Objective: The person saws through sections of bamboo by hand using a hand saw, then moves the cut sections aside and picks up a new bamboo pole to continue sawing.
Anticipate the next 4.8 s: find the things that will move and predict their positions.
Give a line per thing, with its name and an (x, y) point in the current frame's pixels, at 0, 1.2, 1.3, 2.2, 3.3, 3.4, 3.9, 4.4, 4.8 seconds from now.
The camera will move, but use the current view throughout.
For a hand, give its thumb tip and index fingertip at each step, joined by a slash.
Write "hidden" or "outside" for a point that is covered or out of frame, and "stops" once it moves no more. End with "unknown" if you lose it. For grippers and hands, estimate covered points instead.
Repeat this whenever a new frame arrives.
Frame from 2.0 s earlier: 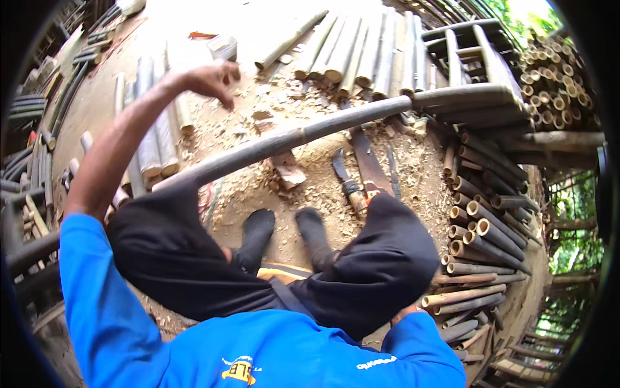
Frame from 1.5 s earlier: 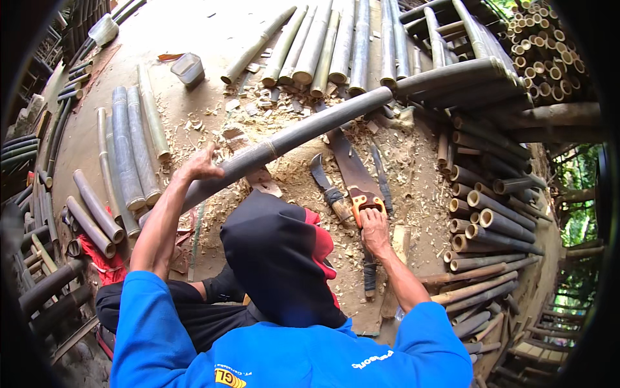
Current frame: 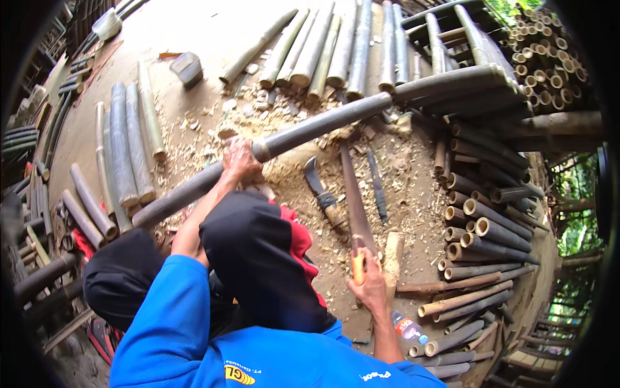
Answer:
dark gray bamboo pole: (263, 149) (388, 66) (372, 42) stops
dark gray bamboo pole: (360, 47) (360, 47) (360, 47) (337, 85) (249, 159) (259, 158) (254, 156) (258, 157) (259, 160)
hand saw with orange handle: (356, 211) (354, 192) (354, 192) (354, 192) (354, 192) (354, 192) (375, 277) (297, 183) (276, 178)
left hand: (259, 164)/(252, 147) (278, 176)/(276, 159) (282, 178)/(279, 164) (301, 135)/(300, 137) (219, 180)/(214, 155) (229, 180)/(225, 157) (263, 168)/(244, 145) (256, 153)/(237, 156) (259, 150)/(237, 151)
right hand: (351, 279)/(370, 252) (391, 89)/(401, 97) (395, 82)/(404, 85) (323, 164)/(299, 162) (342, 272)/(347, 266) (344, 274)/(349, 268) (368, 284)/(371, 279) (326, 236)/(339, 213) (311, 225)/(314, 197)

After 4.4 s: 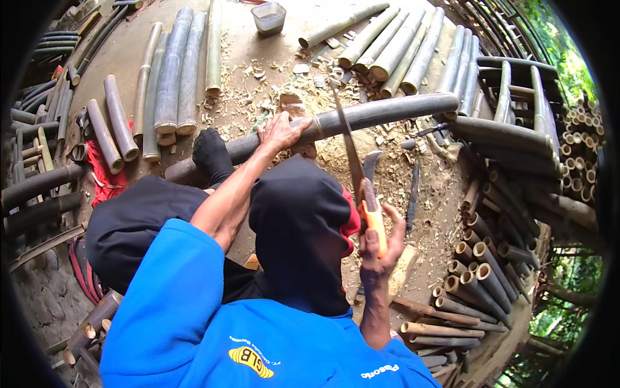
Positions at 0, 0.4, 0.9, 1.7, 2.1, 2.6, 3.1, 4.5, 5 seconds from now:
hand saw with orange handle: (356, 170) (335, 157) (325, 125) (326, 123) (327, 128) (332, 151) (341, 181) (335, 149) (334, 137)
left hand: (310, 124)/(287, 119) (313, 121)/(289, 115) (313, 124)/(289, 116) (314, 154)/(294, 119) (309, 154)/(292, 120) (303, 150)/(291, 117) (308, 155)/(291, 120) (309, 147)/(298, 114) (309, 142)/(294, 110)
right hand: (369, 230)/(383, 211) (357, 215)/(365, 188) (341, 175)/(347, 157) (342, 168)/(345, 152) (344, 177)/(349, 159) (351, 204)/(354, 185) (359, 230)/(362, 208) (352, 189)/(355, 173) (352, 184)/(354, 169)

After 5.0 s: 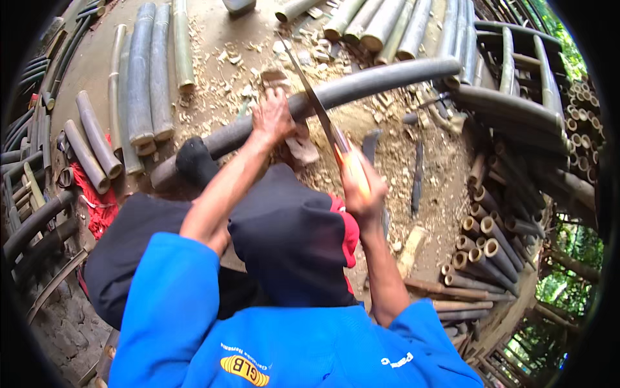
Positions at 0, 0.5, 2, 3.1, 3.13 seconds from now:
hand saw with orange handle: (326, 124) (312, 94) (340, 161) (335, 157) (332, 144)
left hand: (299, 127)/(278, 94) (295, 128)/(274, 98) (298, 136)/(277, 103) (286, 122)/(279, 97) (287, 122)/(280, 97)
right hand: (352, 178)/(352, 160) (327, 142)/(327, 130) (353, 211)/(353, 192) (359, 216)/(365, 191) (354, 204)/(359, 181)

